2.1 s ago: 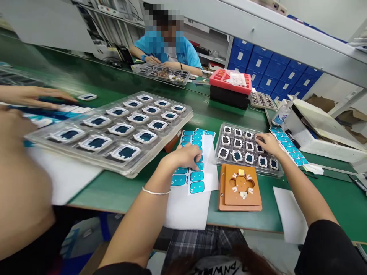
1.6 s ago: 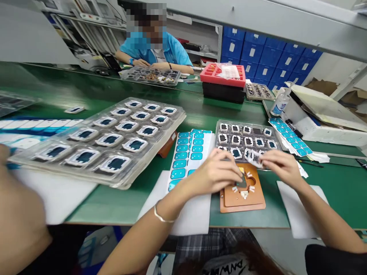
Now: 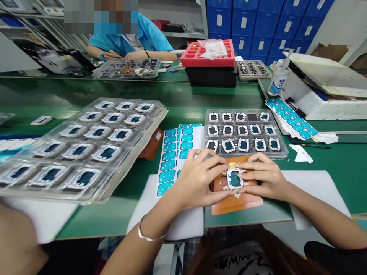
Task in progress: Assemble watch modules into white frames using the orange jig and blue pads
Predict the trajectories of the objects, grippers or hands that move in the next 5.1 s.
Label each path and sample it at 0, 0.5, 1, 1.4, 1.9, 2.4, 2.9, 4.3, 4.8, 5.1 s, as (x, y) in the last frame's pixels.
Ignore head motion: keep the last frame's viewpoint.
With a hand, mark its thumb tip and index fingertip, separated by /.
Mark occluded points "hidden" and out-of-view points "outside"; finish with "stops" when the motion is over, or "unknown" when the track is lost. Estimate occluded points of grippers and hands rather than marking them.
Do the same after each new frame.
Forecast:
white watch frame: (235, 179) (234, 179) (240, 180) (255, 166) (259, 133) (251, 116) hidden (253, 118) stops
white watch frame: (240, 117) (240, 117) (240, 117) (240, 117) (240, 117) (240, 117) (241, 119) (244, 174) (244, 174) (236, 180)
blue adhesive pad: (235, 180) (235, 179) (239, 181) (256, 166) (258, 133) hidden hidden (253, 118) stops
blue adhesive pad: hidden hidden hidden hidden hidden (188, 152) (231, 171) (239, 183) (236, 183) (236, 181)
left hand: (234, 190)/(231, 170) (235, 191)/(231, 171) (243, 191)/(247, 166) (193, 156)/(190, 146) (193, 160)/(188, 152) (193, 152)/(191, 145) (223, 169)/(230, 174) (234, 207)/(238, 190) (235, 198)/(235, 185) (235, 188)/(232, 169)
right hand: (240, 192)/(237, 178) (239, 192)/(238, 179) (240, 196)/(239, 166) (263, 178)/(250, 157) (259, 137)/(257, 127) (245, 117)/(242, 116) (240, 123)/(237, 114) (250, 181)/(245, 179) (248, 181)/(242, 172) (240, 190)/(237, 179)

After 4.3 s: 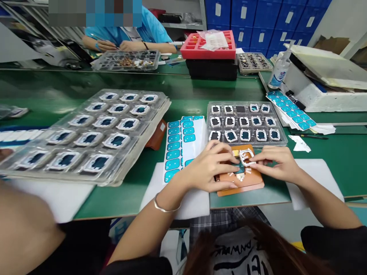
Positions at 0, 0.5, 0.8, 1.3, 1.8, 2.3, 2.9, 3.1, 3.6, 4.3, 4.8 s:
white watch frame: (247, 157) (246, 158) (239, 163) (238, 164) (245, 164) (241, 164) (239, 161) (240, 161) (240, 165) (171, 223) (154, 239)
blue adhesive pad: (241, 168) (239, 168) (238, 165) (238, 165) (245, 165) (241, 165) (238, 161) (239, 161) (271, 141) (210, 215) hidden
left hand: (237, 188)/(240, 175) (238, 180)/(237, 169) (238, 172)/(235, 155) (239, 172)/(235, 157) (244, 182)/(242, 147) (240, 174)/(242, 150) (236, 164)/(232, 152) (237, 166)/(233, 154) (236, 167)/(233, 158) (191, 224)/(199, 224) outside
right hand: (252, 165)/(247, 164) (249, 166)/(244, 158) (242, 173)/(240, 163) (241, 175)/(240, 164) (246, 180)/(244, 158) (239, 179)/(241, 159) (238, 178)/(239, 154) (238, 179)/(239, 155) (275, 142)/(271, 144) (256, 187)/(249, 193) (202, 149)/(199, 150)

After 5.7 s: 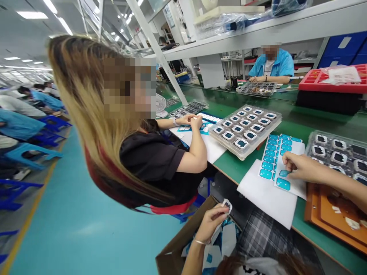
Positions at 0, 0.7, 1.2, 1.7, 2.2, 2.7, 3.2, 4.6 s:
white watch frame: (227, 206) (347, 178) (353, 188) outside outside outside (361, 203) outside
blue adhesive pad: (284, 173) (356, 201) (364, 204) (363, 206) (354, 208) (365, 204) (357, 204) outside
left hand: (229, 214)/(232, 211) (335, 182)/(339, 166) (343, 200)/(345, 181) (348, 220)/(354, 206) (333, 226)/(355, 218) (347, 212)/(351, 192) (342, 213)/(351, 195) (285, 165)/(280, 152)
right hand: (291, 178)/(290, 169) (363, 218)/(348, 214) outside/(359, 204) outside outside (362, 217)/(360, 205) (356, 217)/(353, 205) outside

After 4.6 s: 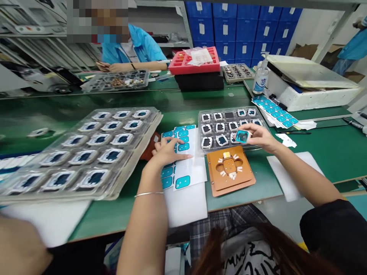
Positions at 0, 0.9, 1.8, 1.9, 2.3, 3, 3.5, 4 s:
white watch frame: (243, 137) (230, 114) stops
white watch frame: (233, 126) (234, 125) (233, 152) (234, 152) (235, 154) (231, 161) (229, 165) (235, 159)
blue adhesive pad: (242, 137) (229, 114) hidden hidden hidden hidden hidden hidden
blue adhesive pad: (183, 182) (183, 182) (227, 164) (228, 165) (230, 169) (230, 168) (230, 167) (234, 159)
left hand: (191, 157)/(182, 147) (190, 159)/(180, 149) (227, 183)/(233, 171) (226, 185)/(233, 171) (227, 186)/(232, 172) (229, 175)/(224, 161) (228, 174)/(225, 158) (216, 191)/(216, 163)
right hand: (245, 141)/(236, 130) (236, 134)/(233, 130) (241, 156)/(237, 155) (240, 158)/(238, 156) (242, 159)/(237, 154) (237, 167)/(234, 161) (234, 172)/(232, 167) (237, 169)/(235, 149)

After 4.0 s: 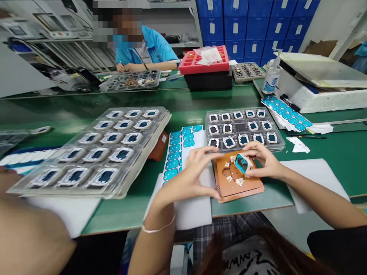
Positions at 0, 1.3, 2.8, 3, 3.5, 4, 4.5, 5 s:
white watch frame: (243, 163) (240, 127) stops
white watch frame: (227, 128) (227, 128) (227, 128) (227, 128) (227, 129) (244, 160) (243, 165) (236, 169)
left hand: (222, 197)/(222, 167) (199, 183)/(199, 173) (228, 176)/(244, 175) (230, 180)/(242, 179) (236, 193)/(240, 176) (235, 194)/(241, 177) (238, 186)/(236, 165) (236, 180)/(234, 160)

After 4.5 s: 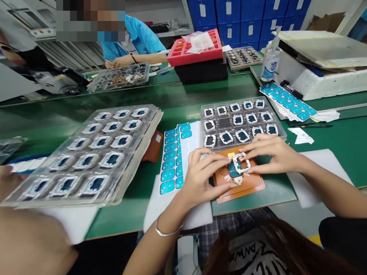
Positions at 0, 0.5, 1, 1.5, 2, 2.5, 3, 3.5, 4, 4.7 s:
white watch frame: (241, 163) (235, 167) (235, 168) (240, 161) (241, 140) (224, 123) stops
white watch frame: (210, 141) (210, 141) (210, 141) (210, 141) (210, 141) (210, 141) (210, 143) (223, 139) (246, 154) (243, 159)
blue adhesive pad: (235, 169) (235, 168) (235, 169) (239, 160) (240, 141) (233, 133) (227, 126) (223, 122) stops
blue adhesive pad: hidden hidden hidden hidden hidden hidden hidden (190, 152) (224, 165) (236, 172)
left hand: (237, 185)/(234, 163) (235, 178)/(232, 158) (237, 180)/(235, 159) (241, 196)/(247, 164) (188, 138)/(185, 131) (195, 150)/(187, 142) (199, 157)/(188, 146) (197, 158)/(187, 150) (214, 163)/(219, 165) (227, 178)/(240, 174)
right hand: (247, 170)/(242, 163) (241, 176)/(236, 169) (241, 177)/(239, 169) (244, 174)/(239, 151) (244, 151)/(241, 134) (222, 128)/(217, 123) (211, 150)/(208, 147) (227, 145)/(222, 139) (253, 161)/(251, 160) (249, 170)/(242, 171)

